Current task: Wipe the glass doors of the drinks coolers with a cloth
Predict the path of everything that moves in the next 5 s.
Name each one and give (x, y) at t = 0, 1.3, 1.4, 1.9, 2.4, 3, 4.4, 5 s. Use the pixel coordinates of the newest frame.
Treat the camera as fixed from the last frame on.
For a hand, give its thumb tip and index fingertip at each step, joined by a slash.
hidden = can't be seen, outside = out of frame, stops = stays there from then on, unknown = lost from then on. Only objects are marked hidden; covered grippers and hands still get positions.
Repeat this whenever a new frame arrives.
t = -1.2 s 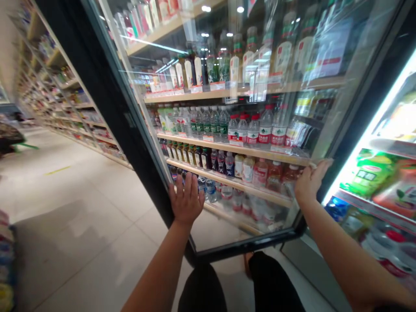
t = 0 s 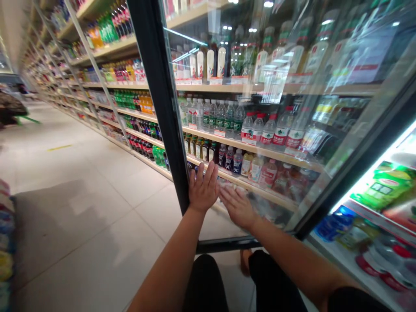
crumpled beige cloth: (229, 190) (241, 156) (240, 144) (245, 158) (237, 121) (233, 131) (256, 144) (247, 133)
black-framed glass cooler door: (257, 120) (254, 118) (254, 118) (262, 116) (260, 116) (257, 113) (250, 114) (250, 115)
left hand: (217, 180)/(218, 166) (215, 178)/(214, 164) (214, 178)/(213, 164) (220, 163)/(222, 145) (220, 159)/(218, 140) (245, 158)/(246, 146) (261, 157)/(270, 139) (247, 153)/(257, 139)
right hand: (229, 203)/(217, 194) (236, 167)/(229, 150) (236, 161)/(228, 143) (245, 173)/(234, 160) (234, 139)/(221, 119) (278, 149)/(285, 129) (279, 154)/(289, 133) (279, 154)/(287, 133)

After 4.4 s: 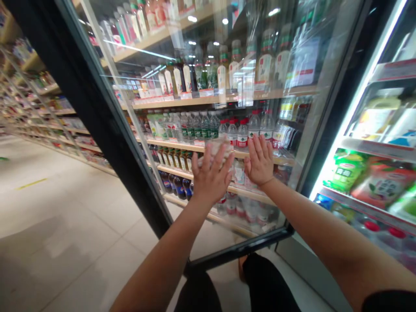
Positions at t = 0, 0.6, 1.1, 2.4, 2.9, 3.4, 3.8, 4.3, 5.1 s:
crumpled beige cloth: (218, 153) (207, 145) (182, 158) (216, 161) (221, 152) (218, 149) (209, 162) (220, 144) (253, 133)
black-framed glass cooler door: (211, 126) (212, 127) (211, 127) (212, 127) (214, 127) (220, 128) (220, 128) (219, 126) (217, 127)
left hand: (225, 165)/(229, 147) (211, 163)/(218, 149) (196, 176)/(202, 160) (215, 174)/(226, 160) (238, 181)/(232, 152) (195, 179)/(186, 160) (197, 177)/(188, 159) stops
right hand: (246, 158)/(248, 139) (246, 158)/(248, 139) (246, 158)/(250, 140) (246, 159)/(248, 140) (246, 161)/(247, 138) (224, 163)/(218, 140) (207, 173)/(198, 152) (214, 157)/(220, 134) (247, 151)/(252, 131)

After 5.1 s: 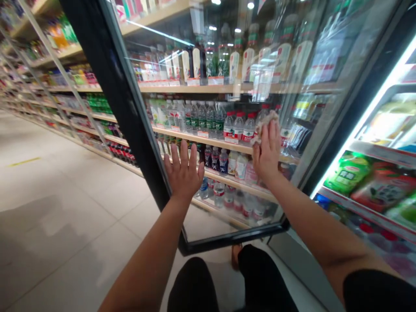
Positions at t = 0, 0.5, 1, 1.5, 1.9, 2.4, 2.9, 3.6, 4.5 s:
crumpled beige cloth: (266, 127) (284, 136) (296, 139) (315, 121) (268, 131) (222, 133) (206, 110) (245, 130) (293, 143)
right hand: (257, 145)/(266, 124) (274, 148)/(285, 128) (286, 146)/(297, 128) (306, 127)/(319, 109) (261, 141)/(268, 119) (212, 153)/(204, 134) (206, 132)/(199, 107) (236, 146)/(242, 122) (281, 153)/(294, 135)

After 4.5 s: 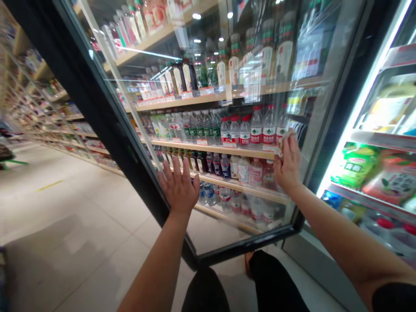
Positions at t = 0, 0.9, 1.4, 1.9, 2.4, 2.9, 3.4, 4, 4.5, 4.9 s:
crumpled beige cloth: (286, 142) (280, 123) (228, 141) (202, 130) (205, 115) (217, 121) (220, 146) (197, 174) (198, 188) (164, 163)
left hand: (197, 176)/(185, 160) (198, 176)/(187, 161) (198, 177)/(187, 161) (198, 177)/(188, 161) (198, 177)/(188, 161) (198, 176)/(187, 160) (198, 180)/(183, 167) (202, 183)/(208, 174) (212, 192)/(209, 183) (192, 174)/(182, 157)
right hand: (276, 154)/(286, 134) (270, 135)/(280, 111) (230, 157)/(221, 139) (206, 152)/(192, 131) (204, 142)/(191, 117) (217, 146)/(207, 123) (223, 163)/(212, 146) (241, 159)/(242, 139) (246, 157)/(246, 138) (247, 157)/(246, 138)

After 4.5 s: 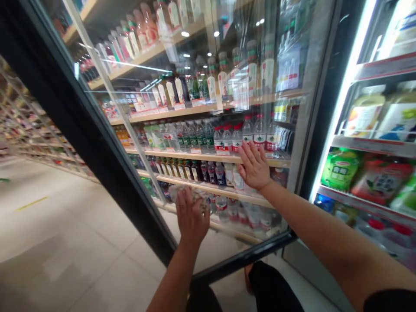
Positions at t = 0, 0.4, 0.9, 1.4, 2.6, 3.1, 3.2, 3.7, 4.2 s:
crumpled beige cloth: (190, 199) (155, 176) (159, 164) (174, 165) (196, 143) (201, 135) (182, 133) (164, 169) (188, 178)
left hand: (205, 203)/(202, 194) (184, 185)/(172, 169) (186, 177)/(182, 158) (196, 176)/(192, 159) (214, 164)/(217, 143) (218, 160)/(225, 138) (209, 159)/(211, 135) (191, 182)/(188, 163) (197, 189)/(197, 172)
right hand: (238, 165)/(236, 147) (239, 165)/(237, 148) (239, 165)/(237, 148) (241, 165)/(237, 148) (266, 146)/(272, 126) stops

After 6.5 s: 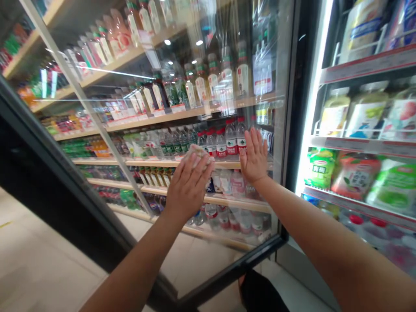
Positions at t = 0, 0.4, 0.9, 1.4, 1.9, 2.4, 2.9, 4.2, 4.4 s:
crumpled beige cloth: (198, 159) (208, 155) (207, 163) (206, 171) (226, 155) (255, 158) (272, 153) (202, 156) (181, 162)
black-framed glass cooler door: (174, 140) (174, 141) (177, 142) (176, 141) (181, 146) (176, 144) hidden (177, 148) (178, 148)
left hand: (199, 176)/(209, 157) (207, 173)/(216, 154) (220, 185)/(220, 163) (195, 206)/(186, 185) (163, 205)/(149, 190) (164, 206)/(151, 189) unknown
right hand: (243, 151)/(245, 132) (243, 151)/(246, 132) (243, 152)/(247, 132) (209, 191)/(205, 174) (226, 172)/(224, 149) (251, 169)/(257, 149) (266, 153)/(279, 140) (205, 177)/(195, 154) (189, 185)/(175, 163)

